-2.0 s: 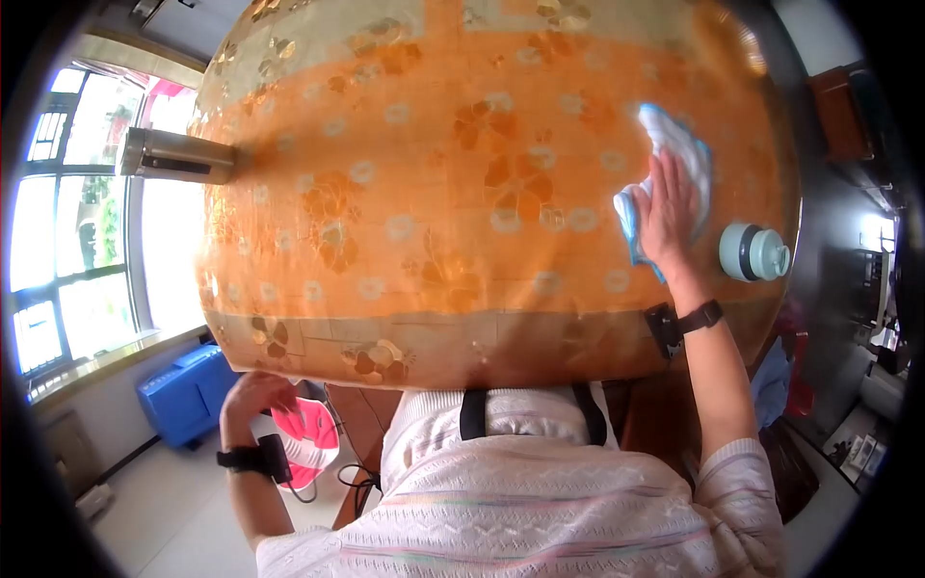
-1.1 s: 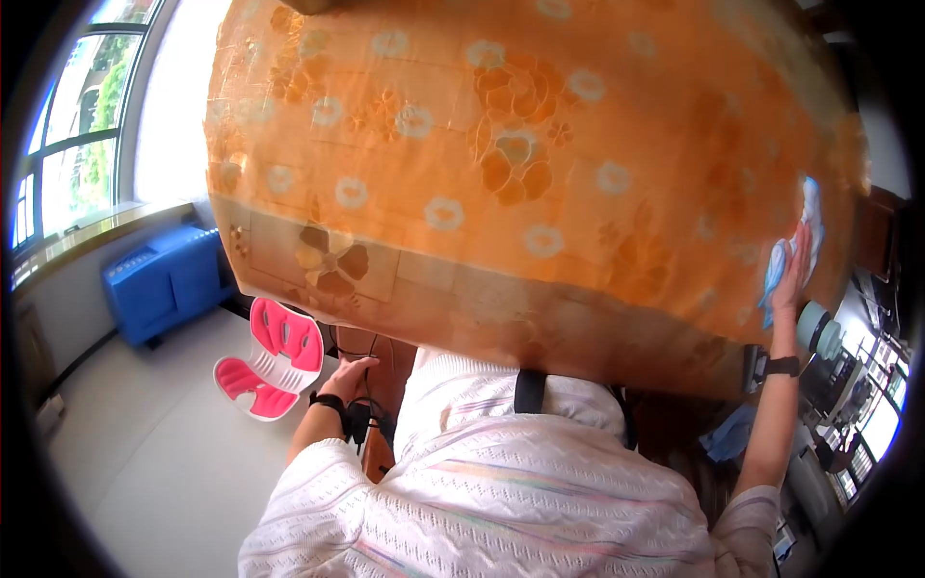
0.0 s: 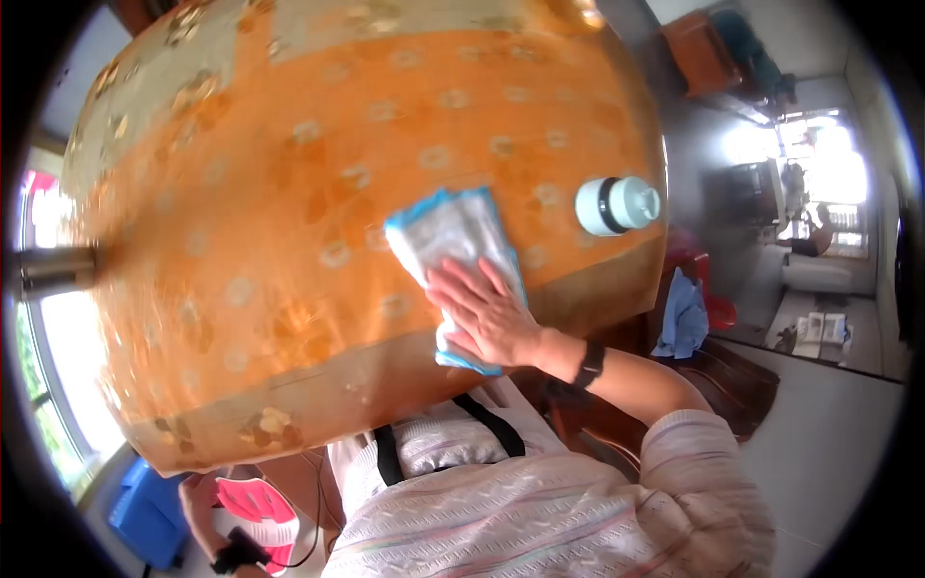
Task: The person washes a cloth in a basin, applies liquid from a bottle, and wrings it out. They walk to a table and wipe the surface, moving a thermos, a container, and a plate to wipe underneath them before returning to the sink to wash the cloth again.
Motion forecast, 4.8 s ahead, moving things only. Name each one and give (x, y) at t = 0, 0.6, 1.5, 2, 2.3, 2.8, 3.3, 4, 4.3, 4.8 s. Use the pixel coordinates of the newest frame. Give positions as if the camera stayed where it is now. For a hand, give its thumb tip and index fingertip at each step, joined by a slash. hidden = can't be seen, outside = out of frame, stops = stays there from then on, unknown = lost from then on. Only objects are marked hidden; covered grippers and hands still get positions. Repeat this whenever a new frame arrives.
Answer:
white cloth with blue trim: (460, 267) (437, 296) (584, 90) (620, 210) (488, 284) (394, 250) (252, 182) (246, 178) (242, 183) (240, 188)
mint green container with black band: (616, 207) (616, 207) (415, 95) (385, 84) (388, 94) stops
orange flower-shaped plastic plate: (567, 14) (567, 14) (567, 14) (567, 14) (567, 14) (567, 14) (567, 14) (533, 34) (489, 225) (434, 280)
left hand: (206, 471)/(211, 478) (543, 244)/(553, 155) (437, 125)/(402, 65) (408, 110)/(371, 55) (360, 158)/(325, 96) (429, 307)/(411, 232) (290, 184)/(243, 144) (287, 183)/(242, 145) (283, 185)/(238, 147) (279, 185)/(234, 151)
right hand: (450, 334)/(433, 285) (437, 359)/(421, 321) (564, 87)/(575, 61) (601, 209)/(625, 184) (437, 331)/(454, 270) (559, 131)/(551, 133) (569, 13)/(563, 28) (575, 72)/(562, 68) (531, 205)/(515, 199) (413, 126)/(417, 36)

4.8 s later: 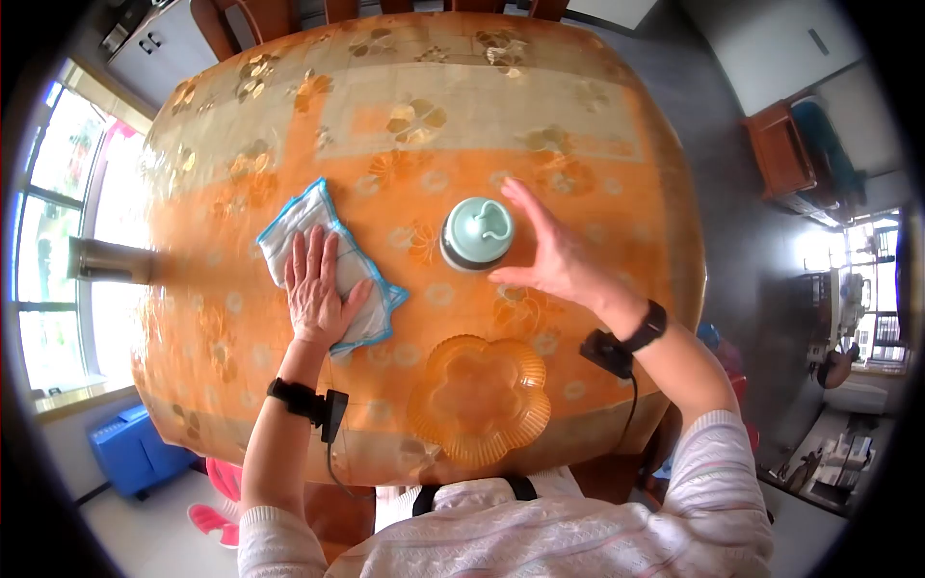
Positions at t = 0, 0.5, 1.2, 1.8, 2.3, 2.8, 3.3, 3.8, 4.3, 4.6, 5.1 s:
white cloth with blue trim: (328, 270) (331, 267) (330, 268) (396, 248) (519, 128) (551, 60) (667, 163) (683, 286) (468, 219) (662, 264) (642, 291)
mint green container with black band: (477, 234) (476, 225) (485, 412) (479, 418) stops
left hand: (365, 278)/(328, 233) (367, 275)/(331, 230) (366, 275)/(330, 230) (408, 278)/(398, 228) (335, 305)/(309, 266) stops
right hand: (496, 272)/(515, 179) (468, 255)/(478, 193) (497, 442)/(468, 384) (444, 298)/(425, 237) (521, 139)/(523, 114) (535, 60)/(547, 39) (671, 161)/(683, 152) (672, 285)/(692, 263) (476, 248)/(454, 209) (656, 277)/(659, 252) (630, 304)/(637, 272)

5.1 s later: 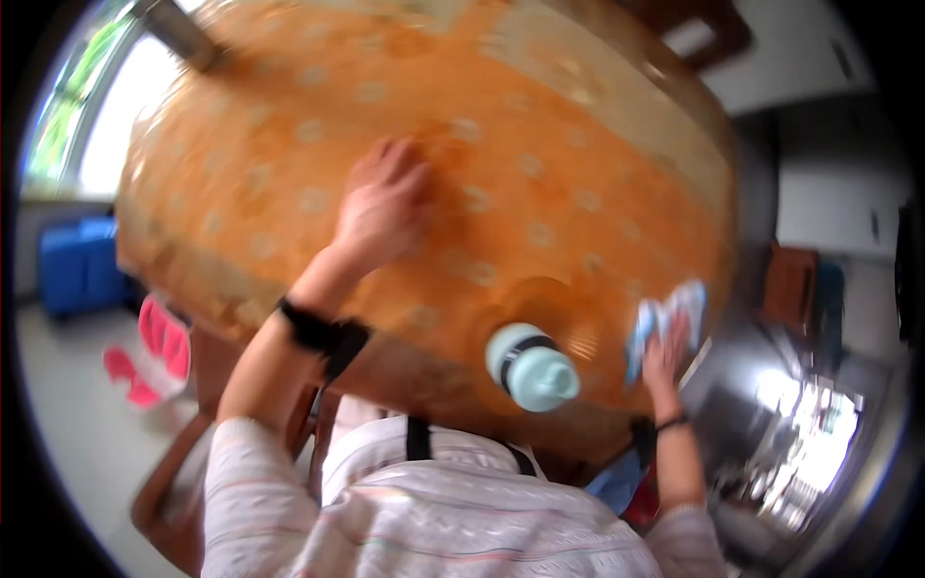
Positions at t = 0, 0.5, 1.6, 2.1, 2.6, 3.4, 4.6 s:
white cloth with blue trim: (666, 327) (646, 374) (663, 320) (717, 227) (618, 322) (646, 368) (630, 392)
mint green container with black band: (530, 367) (530, 367) (563, 294) (527, 310) (486, 295) (676, 265) (709, 283)
orange flower-shaped plastic plate: (543, 332) (543, 332) (561, 275) (522, 279) (485, 269) (656, 256) (685, 271)
left hand: (417, 202)/(429, 158) (481, 351)/(491, 303) (530, 289)/(533, 264) (489, 302)/(493, 270) (438, 292)/(445, 258) (648, 262)/(640, 243) (333, 273)/(349, 259)
right hand: (651, 332)/(671, 309) (621, 392)/(650, 365) (694, 361)/(717, 339) (711, 220)/(723, 210) (607, 349)/(610, 316) (613, 397)/(638, 373) (608, 383)/(644, 374)

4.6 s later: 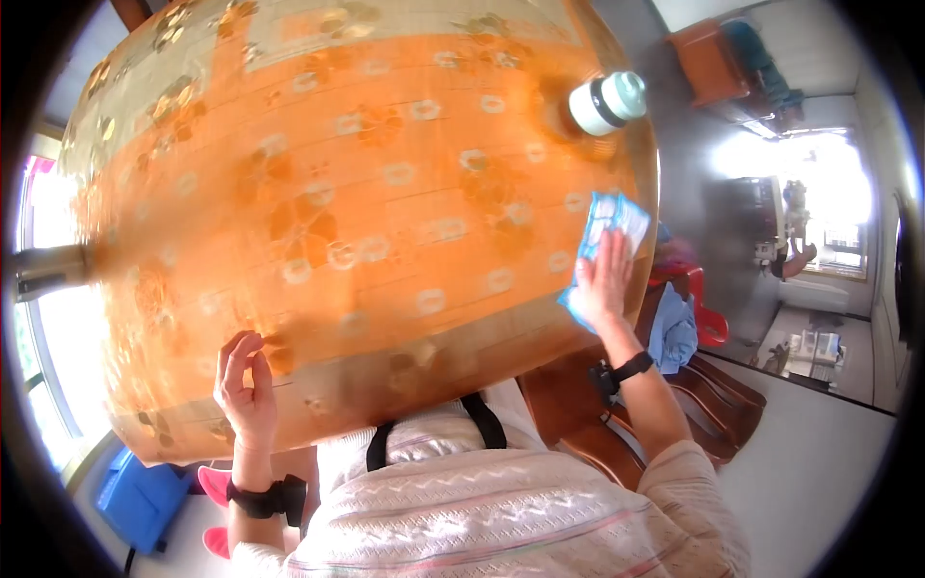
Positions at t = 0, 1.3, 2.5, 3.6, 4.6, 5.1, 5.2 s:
white cloth with blue trim: (606, 253) (610, 315) (381, 364) (176, 425) (115, 413) (106, 380) (89, 354)
left hand: (257, 352)/(256, 333) (148, 378)/(134, 357) (104, 373)/(92, 352) (86, 371)/(80, 353) (76, 334)/(70, 315) (66, 349)/(60, 330) (74, 372)/(67, 354)
right hand: (579, 259)/(608, 228) (599, 276)/(621, 273) (361, 346)/(396, 321) (180, 430)/(177, 416) (118, 422)/(115, 404) (106, 374)/(107, 357) (87, 358)/(88, 336)

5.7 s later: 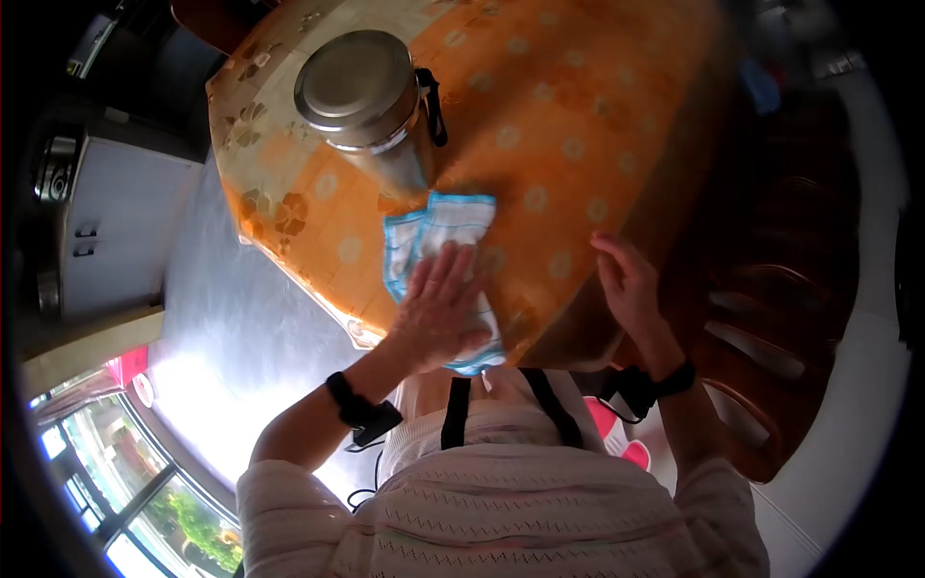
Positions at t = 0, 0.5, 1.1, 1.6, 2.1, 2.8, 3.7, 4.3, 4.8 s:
white cloth with blue trim: (441, 270) (280, 135) (279, 108) (380, 190) (384, 45) (548, 55) (271, 50) (365, 237) (230, 88)
stainless steel thermos: (369, 111) (369, 111) (414, 118) (588, 149) (608, 152) stops
left hand: (488, 333)/(483, 271) (309, 169)/(305, 116) (308, 126)/(289, 83) (416, 264)/(428, 193) (430, 71)/(415, 26) (560, 92)/(586, 70) (292, 33)/(279, 16) (365, 309)/(381, 257) (240, 81)/(239, 60)
right hand: (605, 254)/(601, 239) (427, 215)/(504, 100) (355, 172)/(409, 104) (524, 175)/(580, 141) (591, 233)/(640, 198) (560, 275)/(593, 260) (564, 276)/(600, 252) (565, 273)/(597, 250) (565, 279)/(599, 257)

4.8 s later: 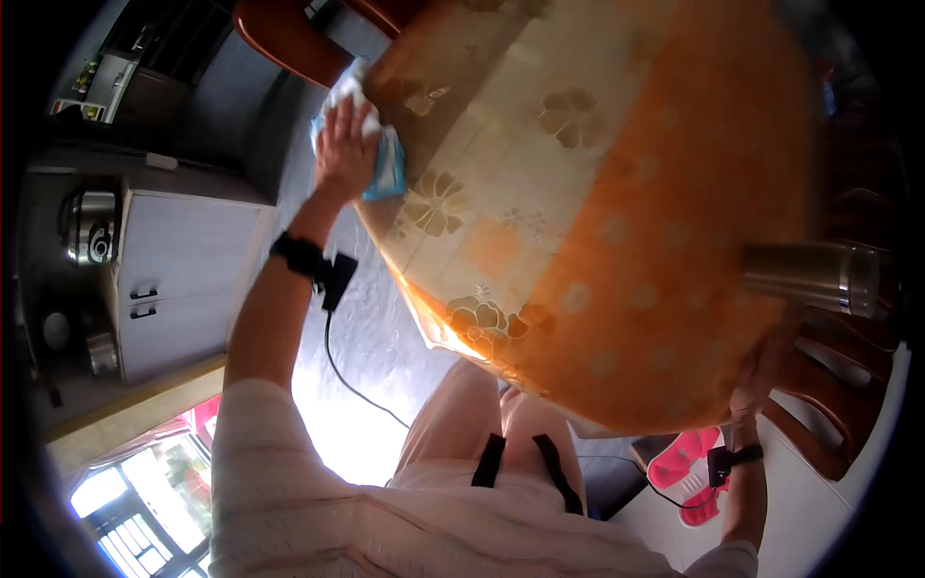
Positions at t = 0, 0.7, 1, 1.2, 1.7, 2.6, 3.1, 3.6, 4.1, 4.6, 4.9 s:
white cloth with blue trim: (358, 137) (413, 248) (463, 320) (483, 351) (361, 391) (407, 148) (428, 121) (417, 101) (443, 79) stops
dark wooden chair: (303, 36) (303, 36) (303, 36) (303, 36) (303, 36) (303, 36) (303, 36) (303, 36) (303, 36) outside outside
left hand: (374, 129)/(365, 99) (398, 223)/(359, 214) (464, 313)/(420, 298) (459, 341)/(462, 319) (355, 390)/(350, 354) (225, 190)/(246, 192) (228, 98)/(239, 107) outside outside outside outside
right hand: (750, 353)/(770, 330) (752, 350)/(772, 328) (752, 345)/(773, 324) (752, 339)/(772, 319) (465, 433)/(472, 387) (368, 135)/(384, 101) (376, 119)/(405, 95) (397, 61)/(433, 58) outside outside outside

